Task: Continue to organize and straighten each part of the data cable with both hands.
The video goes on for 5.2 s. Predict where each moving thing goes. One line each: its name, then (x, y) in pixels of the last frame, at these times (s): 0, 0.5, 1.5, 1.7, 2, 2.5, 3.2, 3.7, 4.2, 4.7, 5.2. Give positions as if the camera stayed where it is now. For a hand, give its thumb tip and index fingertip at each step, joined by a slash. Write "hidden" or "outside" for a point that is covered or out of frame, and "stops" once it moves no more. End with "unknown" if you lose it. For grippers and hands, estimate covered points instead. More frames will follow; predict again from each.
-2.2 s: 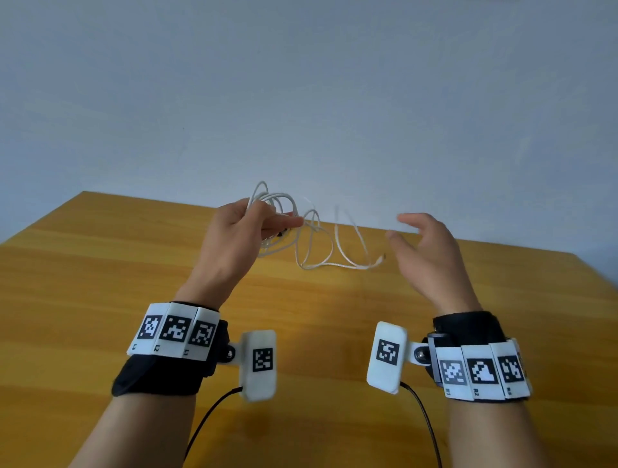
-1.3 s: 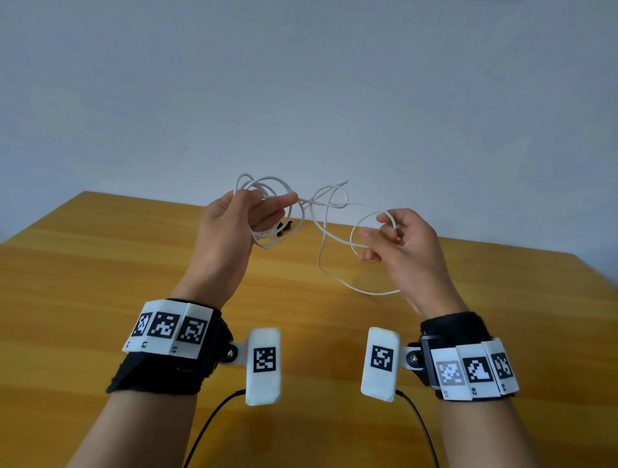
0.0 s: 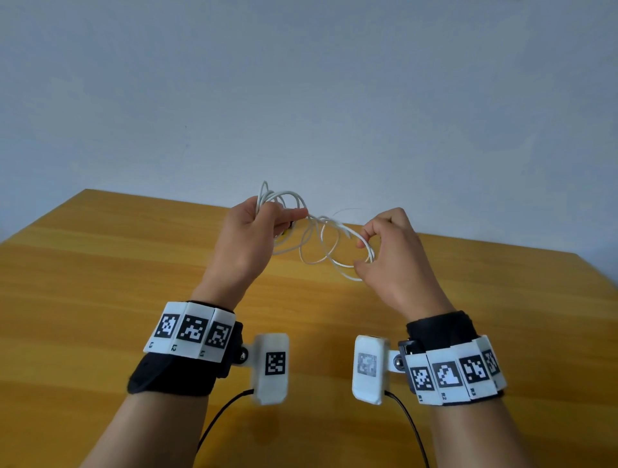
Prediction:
white data cable: (311, 224) (313, 232) (273, 215) (286, 215) (292, 218) (295, 232) (297, 229) (310, 213) stops
left hand: (272, 206)/(298, 210) (288, 211)/(309, 220) (237, 191)/(265, 184) (243, 192)/(270, 185) (248, 192)/(278, 190) (260, 197)/(287, 194) (257, 198)/(285, 197) (257, 202)/(280, 202) (251, 199)/(276, 201) (255, 198)/(272, 205) (254, 195)/(278, 197)
right hand: (360, 264)/(356, 251) (337, 256)/(365, 250) (363, 272)/(364, 263) (346, 308)/(358, 278) (360, 294)/(371, 276) (323, 306)/(334, 286) (337, 272)/(344, 279) (397, 217)/(400, 227) (406, 216)/(412, 233) (413, 213)/(416, 234) (420, 221)/(424, 232)

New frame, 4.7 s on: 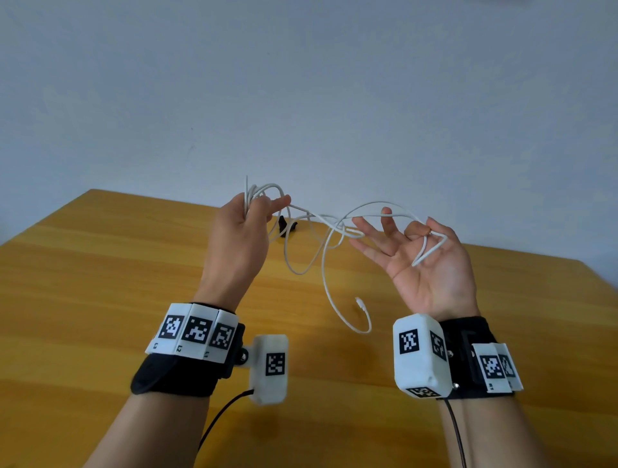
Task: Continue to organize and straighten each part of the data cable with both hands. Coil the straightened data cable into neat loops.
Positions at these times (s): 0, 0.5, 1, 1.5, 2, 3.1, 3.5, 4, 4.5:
white data cable: (317, 219) (316, 219) (314, 224) (302, 231) (300, 223) (313, 250) (312, 248) (274, 239) (301, 233)
left hand: (261, 201)/(277, 207) (259, 198)/(283, 200) (259, 201)/(282, 203) (240, 195)/(261, 196) (231, 198)/(256, 196) (281, 215)/(301, 222) (273, 218)/(290, 232) (246, 212)/(241, 237) (257, 204)/(276, 207)
right hand: (418, 218)/(421, 239) (425, 226)/(429, 237) (418, 248)/(415, 223) (422, 223)/(425, 196) (437, 228)/(446, 199) (386, 245)/(380, 223) (409, 245)/(425, 215) (479, 279)/(496, 262) (398, 251)/(397, 249)

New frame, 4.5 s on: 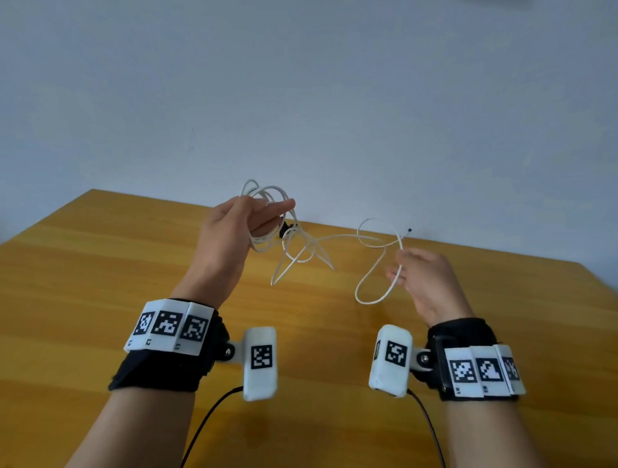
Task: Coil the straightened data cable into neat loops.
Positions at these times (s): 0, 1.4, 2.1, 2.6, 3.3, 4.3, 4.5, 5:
white data cable: (301, 234) (270, 198) (246, 199) (309, 231) (323, 238) (301, 220) (308, 236) (298, 224)
left hand: (257, 205)/(276, 208) (222, 193)/(235, 187) (202, 184)/(212, 178) (298, 206)/(309, 224) (297, 201)/(302, 222) (324, 243)/(308, 253) (324, 235)/(299, 268) (287, 193)/(273, 224)
right hand: (398, 253)/(397, 251) (415, 220)/(402, 234) (441, 240)/(434, 241) (325, 257)/(345, 213) (356, 232)/(341, 244) (317, 285)/(308, 290) (336, 271)/(335, 261) (352, 262)/(366, 262)

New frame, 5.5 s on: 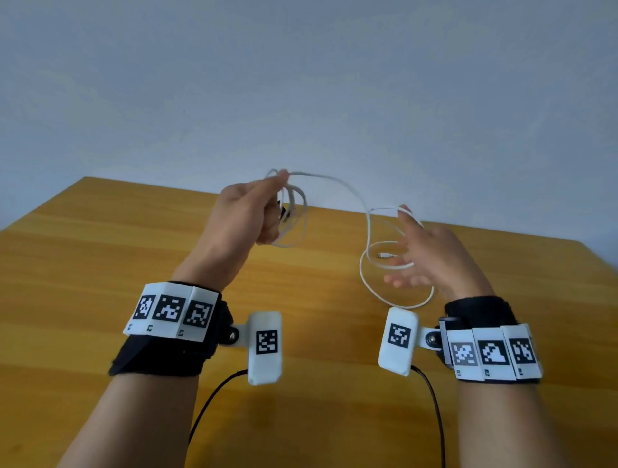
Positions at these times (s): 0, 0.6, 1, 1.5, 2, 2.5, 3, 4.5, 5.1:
white data cable: (301, 205) (320, 229) (327, 250) (292, 207) (304, 202) (319, 243) (333, 203) (316, 229) (310, 199)
left hand: (282, 177)/(252, 208) (300, 190)/(282, 229) (324, 214)/(293, 244) (276, 155)/(311, 187) (334, 216)/(314, 240) (320, 216)/(285, 248) (302, 167)/(306, 202) (313, 203)/(261, 222) (297, 163)/(321, 193)
right hand: (397, 209)/(396, 241) (393, 205)/(409, 185) (347, 224)/(359, 174) (309, 267)/(309, 264) (312, 252)/(318, 272) (345, 225)/(354, 238) (355, 204)/(353, 237) (369, 211)/(366, 217) (340, 225)/(327, 231)

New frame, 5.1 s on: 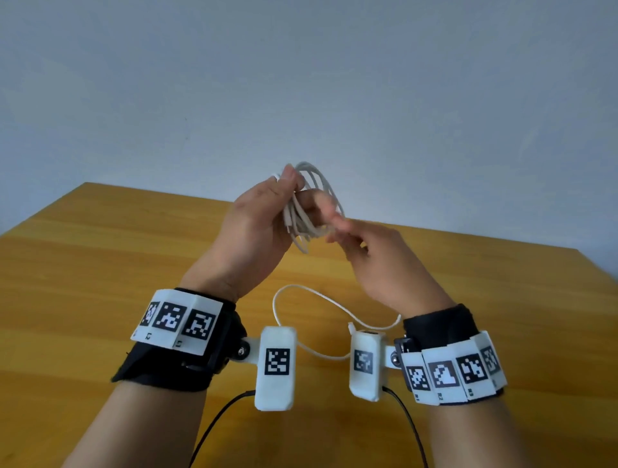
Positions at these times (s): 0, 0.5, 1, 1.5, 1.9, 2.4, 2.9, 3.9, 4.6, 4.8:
white data cable: (309, 207) (295, 192) (300, 219) (312, 226) (290, 208) (283, 193) (305, 220) (282, 182) (287, 203) (306, 211)
left hand: (296, 172)/(320, 202) (326, 214)/(318, 223) (324, 223)/(299, 258) (298, 180)/(276, 217) (279, 168)/(323, 188) (315, 218)/(303, 219) (336, 227)/(293, 252) (308, 191)/(314, 215) (314, 208)/(302, 240) (322, 215)/(311, 252)
right hand: (339, 232)/(325, 238) (317, 259)/(302, 257) (335, 238)/(345, 234) (360, 215)/(348, 237) (323, 244)/(305, 228) (318, 248)/(307, 265) (365, 215)/(353, 219) (314, 262)/(298, 227) (333, 230)/(313, 249) (323, 239)/(318, 262)

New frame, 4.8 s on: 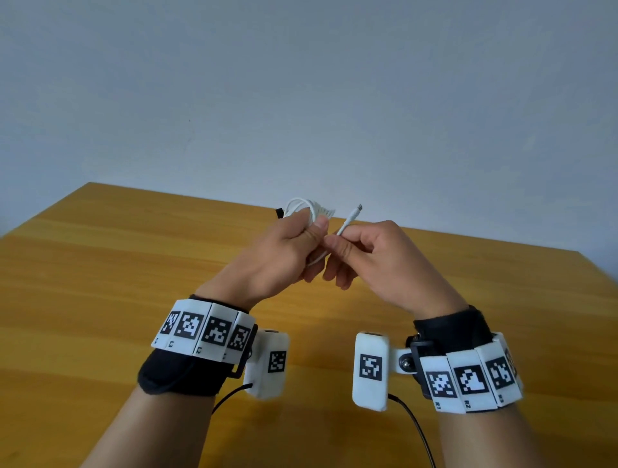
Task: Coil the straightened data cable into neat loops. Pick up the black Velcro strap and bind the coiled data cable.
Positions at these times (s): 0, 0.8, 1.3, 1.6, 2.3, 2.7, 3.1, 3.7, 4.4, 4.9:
white data cable: (309, 212) (327, 269) (328, 263) (321, 263) (245, 220) (247, 221) (274, 226) (323, 250) stops
black Velcro strap: (280, 213) (280, 213) (280, 213) (280, 213) (280, 213) (278, 223) (343, 228) (378, 227) (379, 215) (346, 223)
left hand: (325, 216)/(314, 252) (328, 230)/(300, 268) (318, 219)/(320, 247) (313, 223)/(306, 252) (206, 197)/(222, 218) (210, 199)/(225, 219) (244, 201)/(255, 221) (303, 217)/(306, 240) (298, 211)/(302, 234) (304, 216)/(329, 212)
right hand: (326, 240)/(320, 263) (318, 248)/(310, 216) (329, 222)/(334, 241) (315, 222)/(323, 241) (280, 223)/(272, 229) (291, 232)/(289, 243) (343, 223)/(343, 214) (376, 227)/(372, 194) (379, 219)/(369, 176) (344, 219)/(332, 195)

